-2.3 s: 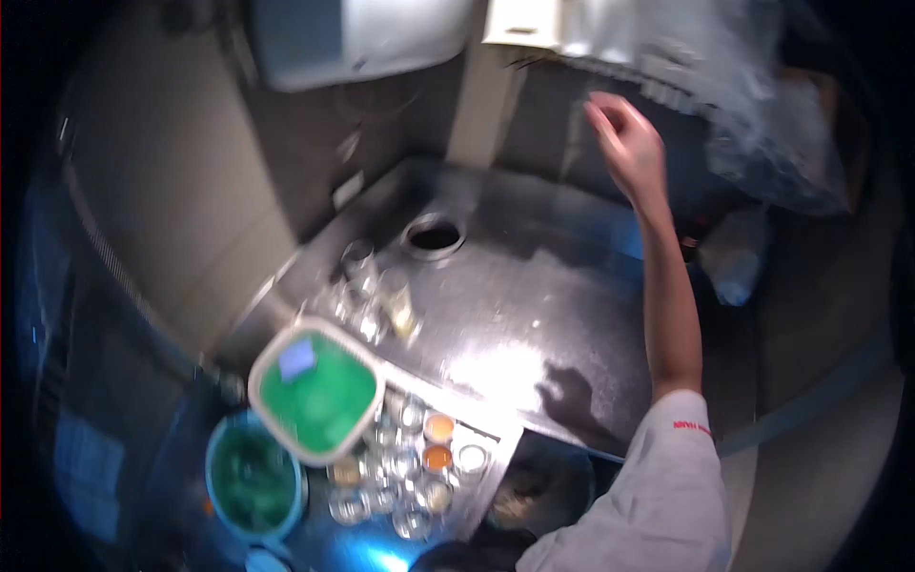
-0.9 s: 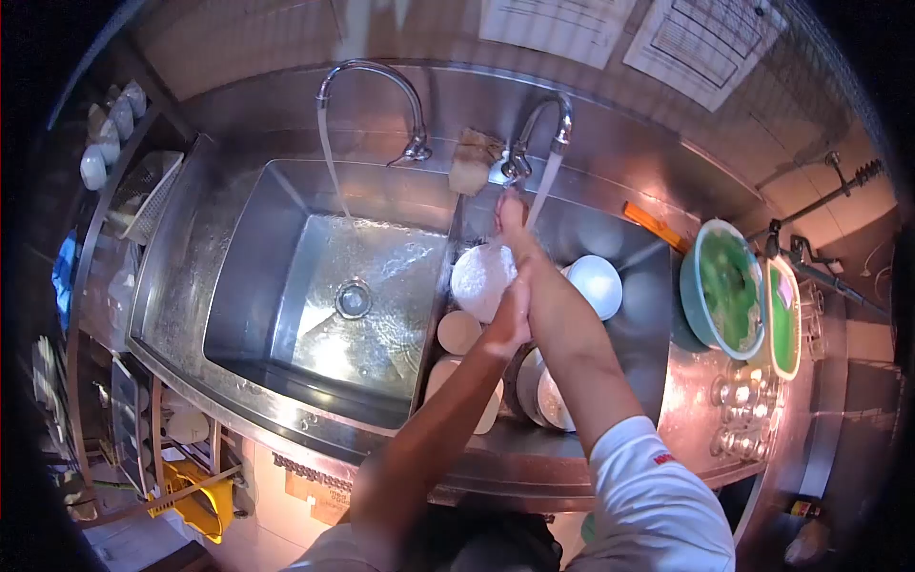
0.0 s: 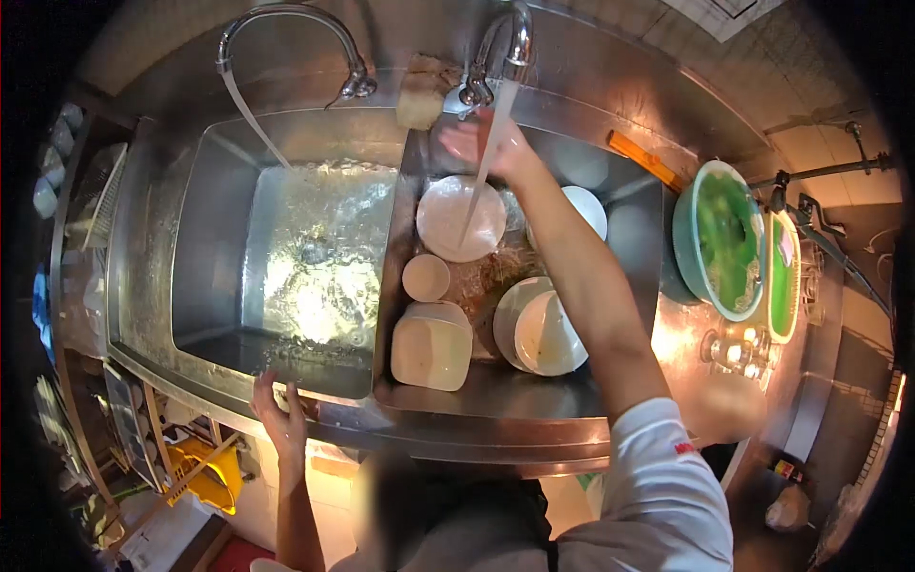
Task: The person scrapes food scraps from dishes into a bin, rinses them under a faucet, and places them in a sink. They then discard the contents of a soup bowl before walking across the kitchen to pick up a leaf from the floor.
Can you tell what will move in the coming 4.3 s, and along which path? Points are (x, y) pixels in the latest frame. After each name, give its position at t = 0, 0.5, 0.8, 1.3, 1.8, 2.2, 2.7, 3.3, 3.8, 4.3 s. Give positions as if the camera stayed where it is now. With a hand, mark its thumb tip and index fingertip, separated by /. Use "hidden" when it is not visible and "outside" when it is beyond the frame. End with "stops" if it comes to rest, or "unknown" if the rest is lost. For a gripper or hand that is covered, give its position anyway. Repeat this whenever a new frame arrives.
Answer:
left hand: (287, 386)/(274, 374) (304, 412)/(286, 399) stops
right hand: (473, 115)/(459, 124) (514, 251)/(518, 253) (509, 259)/(508, 255) stops

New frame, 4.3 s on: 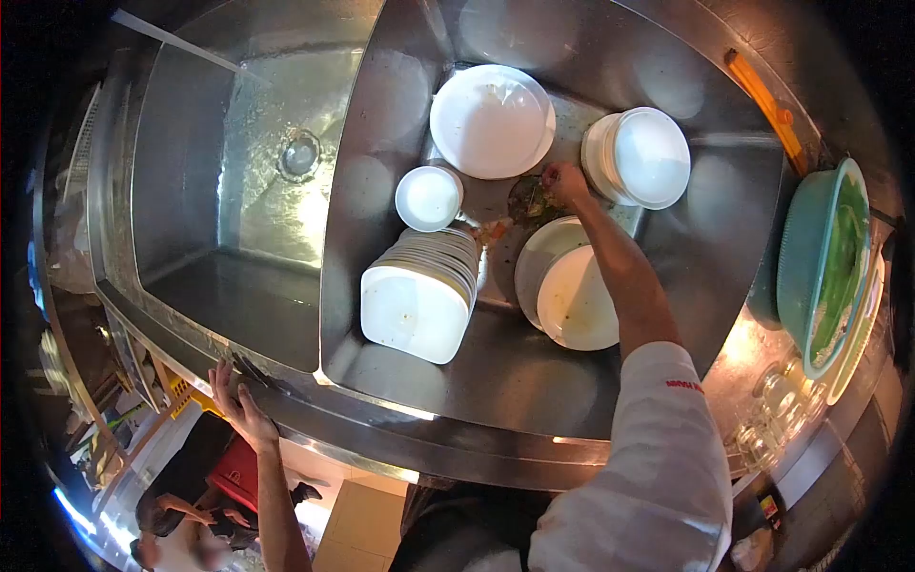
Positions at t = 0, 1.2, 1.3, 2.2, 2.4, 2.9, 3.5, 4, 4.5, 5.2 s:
clump of food scraps: (536, 206) (536, 206) (536, 206) (534, 195) (534, 195) (532, 197) (520, 215) (570, 261) outside hidden
right hand: (548, 183)/(547, 181) (548, 187)/(546, 183) (545, 185)/(546, 179) (505, 192)/(541, 191) (507, 189)/(543, 188) (518, 186)/(537, 185) (514, 194)/(521, 190) (544, 207)/(536, 201) outside (702, 499)/(709, 497)

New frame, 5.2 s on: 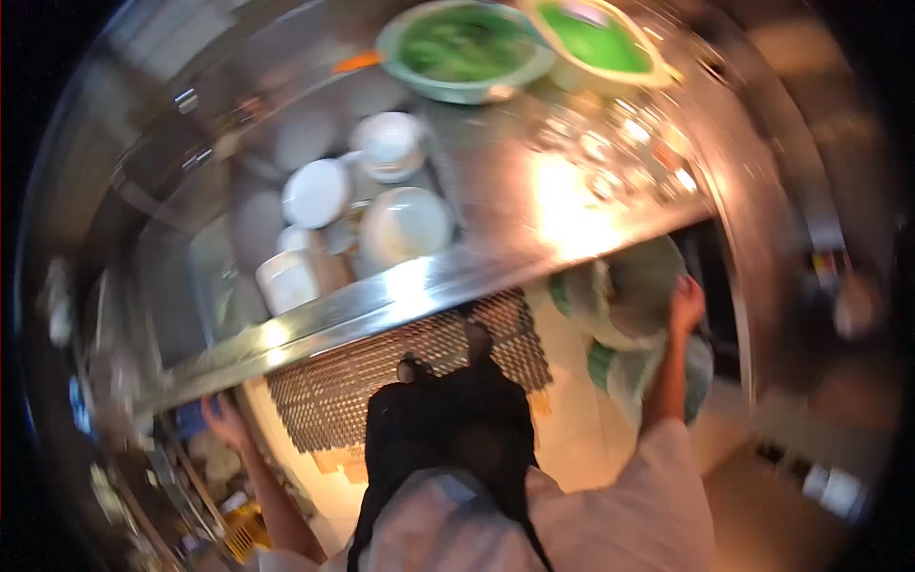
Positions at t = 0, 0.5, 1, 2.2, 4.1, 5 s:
left hand: (220, 391)/(208, 389) (194, 314)/(194, 315) (215, 279)/(220, 281) (242, 151)/(255, 145) (245, 235)/(248, 234) (290, 555)/(298, 561)
right hand: (678, 282)/(686, 275) (365, 158)/(361, 173) (276, 191)/(272, 202) (249, 146)/(251, 148) (287, 211)/(292, 203) (199, 492)/(199, 486)

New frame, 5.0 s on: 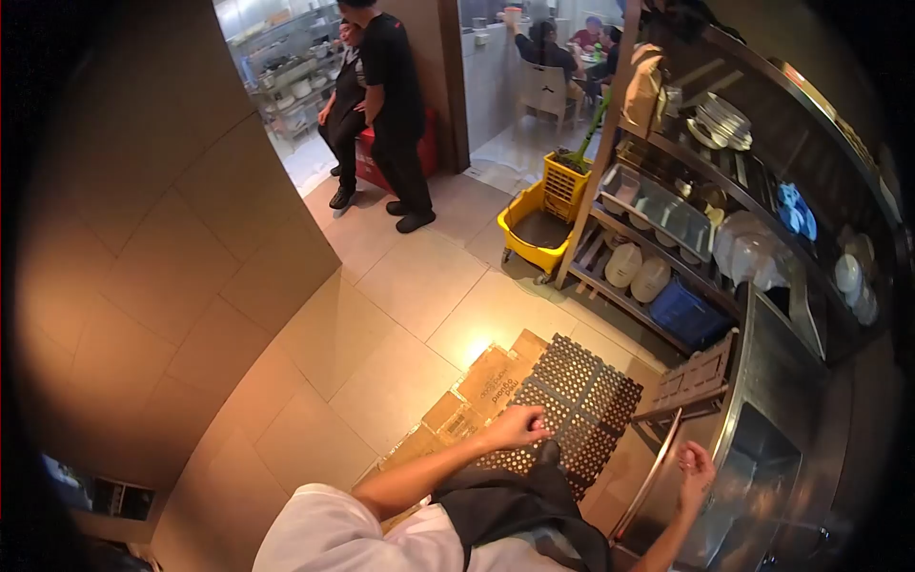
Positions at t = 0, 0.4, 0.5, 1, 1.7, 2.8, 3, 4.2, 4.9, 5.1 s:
left hand: (547, 431)/(532, 427) (482, 401)/(474, 403) (476, 413)/(470, 415) (455, 501)/(460, 511) (342, 385)/(340, 384) (327, 318)/(330, 323) (325, 301)/(325, 304) (288, 140)/(286, 141) (270, 113)/(267, 112) (266, 102)/(264, 100)
right hand: (689, 452)/(690, 446) (645, 371)/(644, 373) (637, 373)/(637, 376) (597, 344)/(604, 357) (519, 294)/(519, 305) (406, 185)/(409, 191) (381, 176)/(384, 181) (315, 148)/(319, 149) (321, 138)/(323, 140) (314, 135)/(315, 137)

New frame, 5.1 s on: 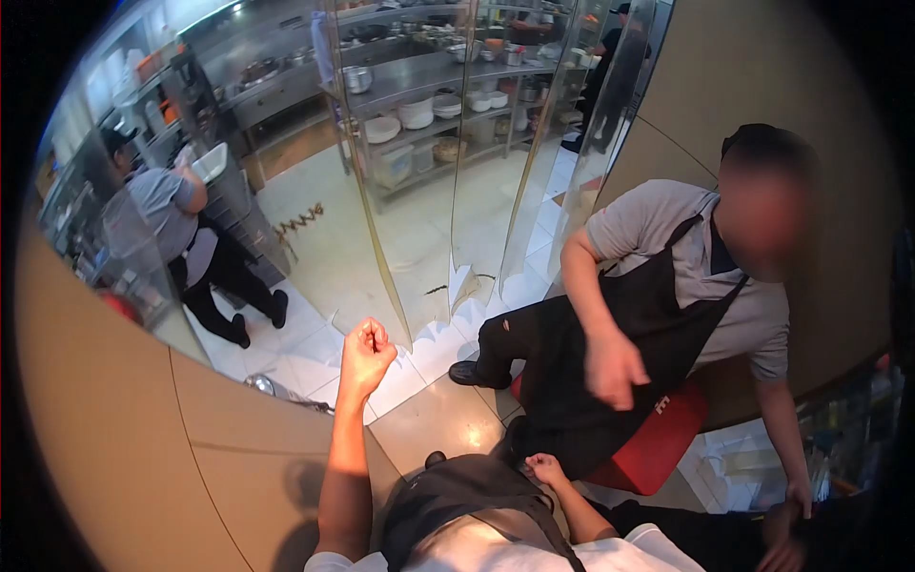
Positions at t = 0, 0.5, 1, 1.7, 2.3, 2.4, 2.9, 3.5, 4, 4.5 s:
clear plastic curtain strip: (336, 236) (317, 190) (297, 159) (272, 96) hidden hidden hidden hidden hidden hidden
clear plastic curtain strip: (417, 222) (417, 222) (462, 216) (547, 256) hidden hidden hidden hidden hidden hidden
left hand: (391, 349)/(381, 345) (368, 207)/(363, 193) (309, 141)/(300, 122) (240, 78)/(232, 73) (305, 72)/(308, 73) (336, 75)/(338, 78) (406, 82)/(407, 85) (495, 62)/(495, 64) (510, 85)/(509, 87) (515, 78)/(514, 81)
right hand: (526, 458)/(527, 464) (470, 381)/(472, 386) (377, 164)/(388, 142) (430, 127)/(457, 121) (428, 216)/(431, 223) (431, 221)/(431, 227) (475, 138)/(476, 142) (506, 159)/(506, 165) (503, 137)/(497, 140) (443, 149)/(439, 147)

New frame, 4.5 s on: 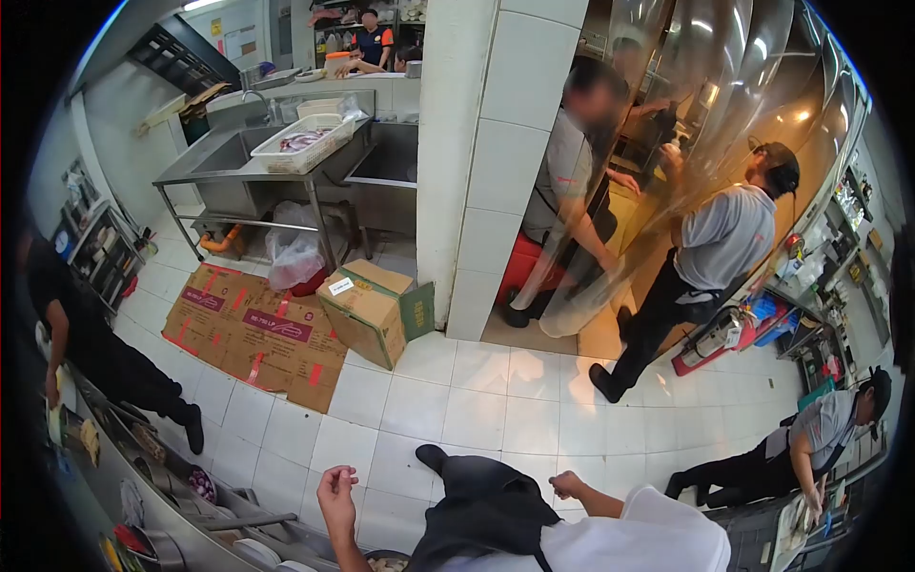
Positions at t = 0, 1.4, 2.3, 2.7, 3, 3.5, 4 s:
tan cleaning cloth: (89, 439) (89, 439) (90, 442) (109, 456) (129, 446) (204, 463) (119, 429)
left hand: (345, 470)/(349, 471) (185, 405)/(187, 408) (143, 467)/(147, 469) (115, 452)/(124, 473) (115, 457)/(117, 449) (215, 475)/(218, 487) (112, 416)/(110, 411)
right hand: (549, 481)/(552, 489) (223, 351)/(223, 351) (91, 448)/(82, 436) (89, 435)/(88, 434) (88, 409)/(91, 420) (137, 474)/(137, 477) (105, 433)/(103, 435)

